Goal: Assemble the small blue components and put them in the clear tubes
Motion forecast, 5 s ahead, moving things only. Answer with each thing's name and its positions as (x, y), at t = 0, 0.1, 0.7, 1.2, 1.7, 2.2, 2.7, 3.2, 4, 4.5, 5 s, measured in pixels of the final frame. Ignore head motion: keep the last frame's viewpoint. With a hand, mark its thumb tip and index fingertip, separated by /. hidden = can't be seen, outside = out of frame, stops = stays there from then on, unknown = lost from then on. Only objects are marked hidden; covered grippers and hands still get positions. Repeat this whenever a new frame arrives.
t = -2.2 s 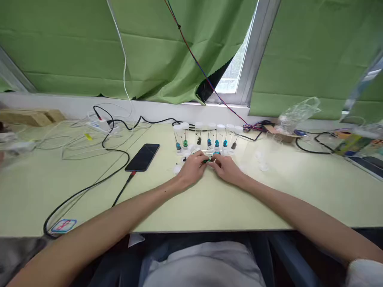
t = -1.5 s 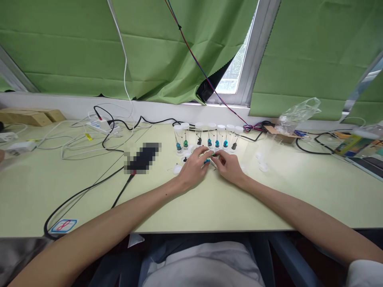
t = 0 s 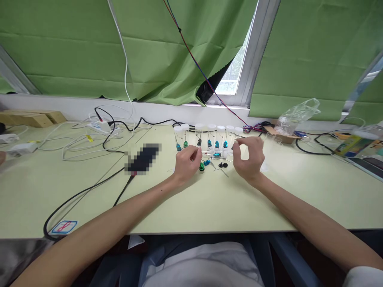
green component with metal shaft: (202, 167) (201, 167) (202, 167) (199, 160) (205, 159) (207, 158) (215, 159) (219, 163) (220, 163) (220, 163) (223, 162)
left hand: (201, 149)/(199, 158) (201, 149)/(199, 159) (202, 150)/(200, 159) (196, 143)/(197, 153) (197, 142)/(198, 150) (198, 143)/(199, 151) (204, 148)/(205, 156) (209, 154)/(209, 161) (210, 159)/(211, 164) (212, 163)/(213, 169) (210, 152)/(211, 158)
right hand: (237, 144)/(236, 144) (244, 139)/(246, 136) (240, 145)/(248, 136) (224, 152)/(224, 146) (214, 162)/(212, 157) (216, 164)/(213, 160) (216, 163)/(213, 155) (217, 161)/(214, 155) (216, 162)/(213, 155) (218, 163)/(214, 158) (219, 160)/(215, 154)

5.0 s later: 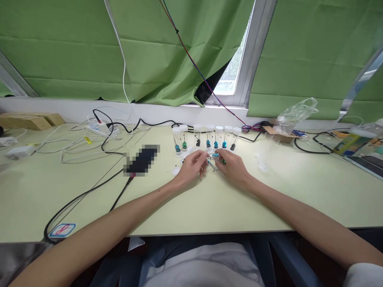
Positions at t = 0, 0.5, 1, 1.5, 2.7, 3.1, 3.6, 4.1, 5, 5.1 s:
green component with metal shaft: (223, 162) (223, 163) (222, 163) hidden (218, 171) (206, 163) (203, 161) (203, 162) (204, 166) (204, 167)
clear plastic tube: hidden (209, 160) (210, 160) (211, 162) (216, 167) (207, 160) (204, 159) (205, 159) (207, 163) (209, 163)
small metal hex key: hidden hidden hidden hidden hidden hidden (220, 174) (221, 174) (222, 150) (217, 154)
left hand: (209, 152)/(211, 159) (211, 155)/(214, 162) (213, 160)/(213, 168) (215, 165)/(209, 171) (219, 177)/(221, 169) (214, 162)/(212, 162) (211, 161)/(207, 161) (211, 161)/(207, 161) (210, 167)/(210, 167) (211, 168)/(210, 167)
right hand: (218, 160)/(214, 155) (218, 161)/(214, 156) (218, 161)/(214, 158) (215, 164)/(211, 162) (207, 169)/(207, 157) (218, 155)/(216, 155) (219, 169)/(219, 169) (220, 168)/(221, 172) (228, 146)/(229, 148) (225, 148)/(226, 150)

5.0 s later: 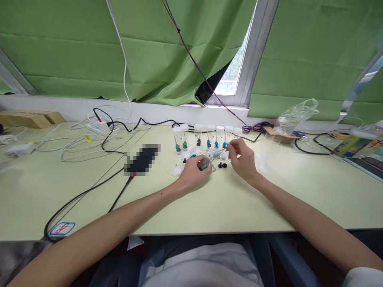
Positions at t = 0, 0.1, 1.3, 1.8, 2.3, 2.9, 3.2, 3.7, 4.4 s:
white tube cap: (177, 171) (177, 171) (177, 171) hidden hidden (219, 146) (221, 145) (218, 146) (220, 150)
right hand: (228, 146)/(229, 148) (225, 148)/(226, 150) (201, 179)/(196, 177) unknown

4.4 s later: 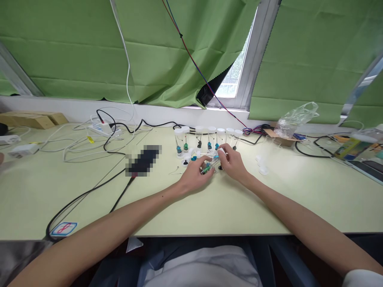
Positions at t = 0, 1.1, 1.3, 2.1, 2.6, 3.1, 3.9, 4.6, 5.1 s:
white tube cap: (221, 151) (223, 159) (223, 159) (223, 162) (223, 162) (223, 163) (223, 163) (225, 158) (224, 163)
right hand: (219, 151)/(218, 153) (220, 153)/(224, 162) (220, 153)/(224, 163) (220, 156)/(222, 163) (220, 156)/(221, 163) (220, 155)/(222, 164) (221, 156)/(223, 166) (221, 149)/(219, 161) (224, 149)/(222, 162)

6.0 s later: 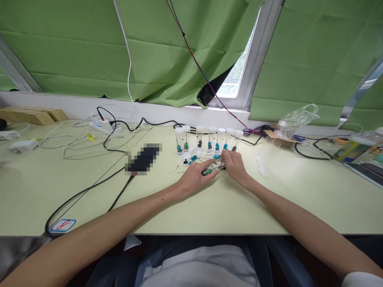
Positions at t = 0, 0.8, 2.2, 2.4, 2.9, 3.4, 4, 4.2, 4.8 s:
clear plastic tube: (214, 167) (213, 160) (249, 143) (249, 143) (248, 142) hidden hidden hidden hidden
white tube cap: (223, 163) (223, 151) (253, 133) (251, 133) (250, 136) hidden hidden hidden hidden
left hand: (217, 172)/(217, 162) (214, 165)/(213, 159) (208, 161)/(209, 156) (206, 161)/(209, 157) (206, 162)/(209, 161) (219, 188)/(222, 191) stops
right hand: (224, 150)/(223, 163) (214, 154)/(218, 150) (247, 136)/(252, 125) (246, 138)/(251, 127) (245, 140)/(249, 131) (239, 138)/(240, 129) (235, 139)/(236, 131) stops

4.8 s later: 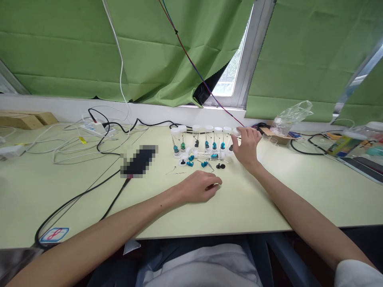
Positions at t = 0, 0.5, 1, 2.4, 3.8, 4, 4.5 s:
capped clear tube with dark component: (233, 140) (230, 145) (208, 153) (214, 180) (222, 154) stops
left hand: (217, 186)/(219, 190) (210, 164)/(214, 162) (203, 152)/(205, 148) (206, 157)/(198, 167) (212, 170)/(211, 172) (207, 170)/(207, 174) (206, 171)/(209, 172)
right hand: (234, 135)/(235, 131) (229, 141)/(232, 129) (209, 159)/(208, 144) (197, 180)/(206, 176) (212, 152)/(218, 156) (212, 151)/(217, 155) (213, 149)/(218, 154)

